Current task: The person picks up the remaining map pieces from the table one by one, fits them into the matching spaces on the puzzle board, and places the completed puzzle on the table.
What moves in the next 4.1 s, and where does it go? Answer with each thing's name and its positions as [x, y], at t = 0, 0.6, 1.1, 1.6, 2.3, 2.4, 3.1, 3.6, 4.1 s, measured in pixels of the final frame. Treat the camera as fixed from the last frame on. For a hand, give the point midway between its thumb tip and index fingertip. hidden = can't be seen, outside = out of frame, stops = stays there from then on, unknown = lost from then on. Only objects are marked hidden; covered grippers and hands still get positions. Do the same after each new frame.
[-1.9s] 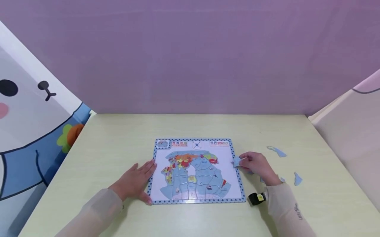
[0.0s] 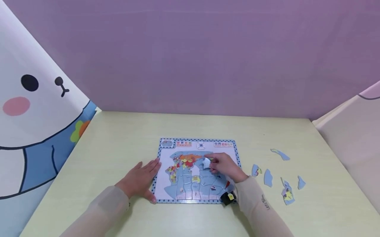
small light-blue puzzle piece: [206, 163] [196, 168] stops
right hand: [205, 162] [194, 166] [194, 168] [194, 168] [192, 169] [192, 169] [192, 168] [227, 166] [266, 174]

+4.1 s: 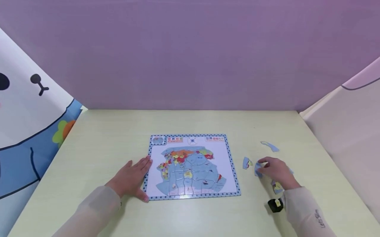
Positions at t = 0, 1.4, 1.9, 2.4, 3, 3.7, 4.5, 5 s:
large blue and yellow puzzle piece with thin tip: [277, 186] [276, 183] [276, 183] [276, 183] [273, 181] [266, 177] [244, 170] [232, 169]
right hand: [257, 167] [279, 183] unknown

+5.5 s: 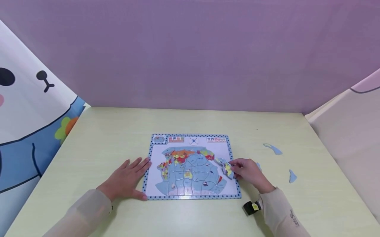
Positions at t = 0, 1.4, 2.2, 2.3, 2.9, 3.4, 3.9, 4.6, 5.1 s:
right hand: [229, 167] [225, 170] [224, 170] [224, 171] [223, 171] [223, 170] [223, 170] [225, 169] [236, 163]

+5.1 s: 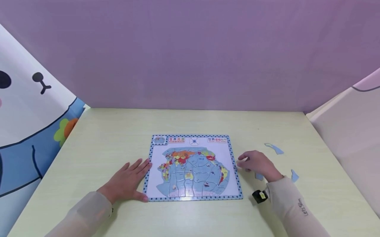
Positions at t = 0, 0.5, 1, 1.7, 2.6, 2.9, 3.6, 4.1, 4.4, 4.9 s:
oblong plain blue puzzle piece: [259, 174] [259, 174] [259, 174] [261, 171] [263, 173] [264, 174] [265, 175] [262, 169] [257, 166] [242, 159]
right hand: [238, 163] [254, 163] [262, 167] [258, 170] [262, 174] [261, 174] [261, 174] [259, 165] [255, 162] [238, 155]

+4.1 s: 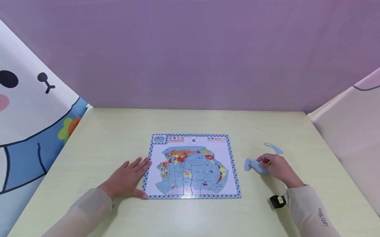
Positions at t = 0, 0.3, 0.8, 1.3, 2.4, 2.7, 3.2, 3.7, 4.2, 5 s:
oblong plain blue puzzle piece: [259, 167] [254, 165] [239, 157] [213, 160] [185, 162] [176, 166] [166, 166] [160, 172] [157, 173] [156, 174]
right hand: [258, 165] [254, 162] [237, 154] [213, 158] [183, 160] [177, 162] [165, 161] [154, 165] [151, 168] [151, 171]

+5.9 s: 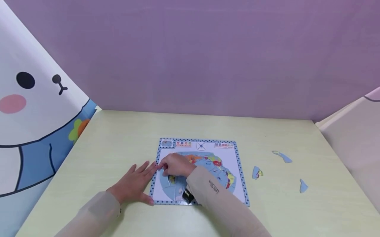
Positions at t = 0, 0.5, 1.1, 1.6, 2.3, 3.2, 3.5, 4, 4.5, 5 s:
right hand: [159, 173] [159, 175] [161, 174] [187, 169] [224, 163] [251, 171] [254, 172] [257, 175] [260, 174] [259, 170]

